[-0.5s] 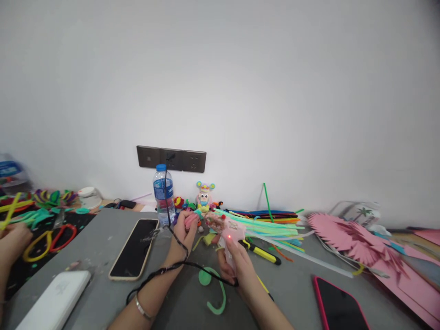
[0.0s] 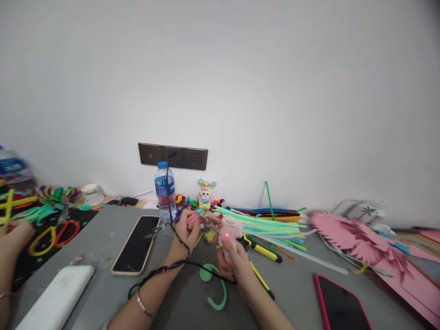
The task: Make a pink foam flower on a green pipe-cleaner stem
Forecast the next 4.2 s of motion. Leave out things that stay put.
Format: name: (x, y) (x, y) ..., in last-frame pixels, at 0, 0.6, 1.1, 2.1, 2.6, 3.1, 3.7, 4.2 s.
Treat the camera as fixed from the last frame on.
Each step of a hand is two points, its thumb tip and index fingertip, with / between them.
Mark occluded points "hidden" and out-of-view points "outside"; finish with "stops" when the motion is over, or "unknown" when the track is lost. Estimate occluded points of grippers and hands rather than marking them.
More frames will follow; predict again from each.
pink hot glue gun: (229, 233) (229, 232) (228, 231) (117, 203) (111, 219) (120, 229) stops
pink flower bud with green base: (194, 218) (194, 219) (193, 218) hidden hidden (196, 217) (205, 228) (207, 233)
right hand: (224, 237)/(215, 244) (223, 237)/(216, 247) (222, 238)/(216, 247) (114, 216)/(118, 215) (116, 232)/(125, 208) (158, 231)/(151, 233) (218, 219)/(215, 219) (216, 228)/(212, 225)

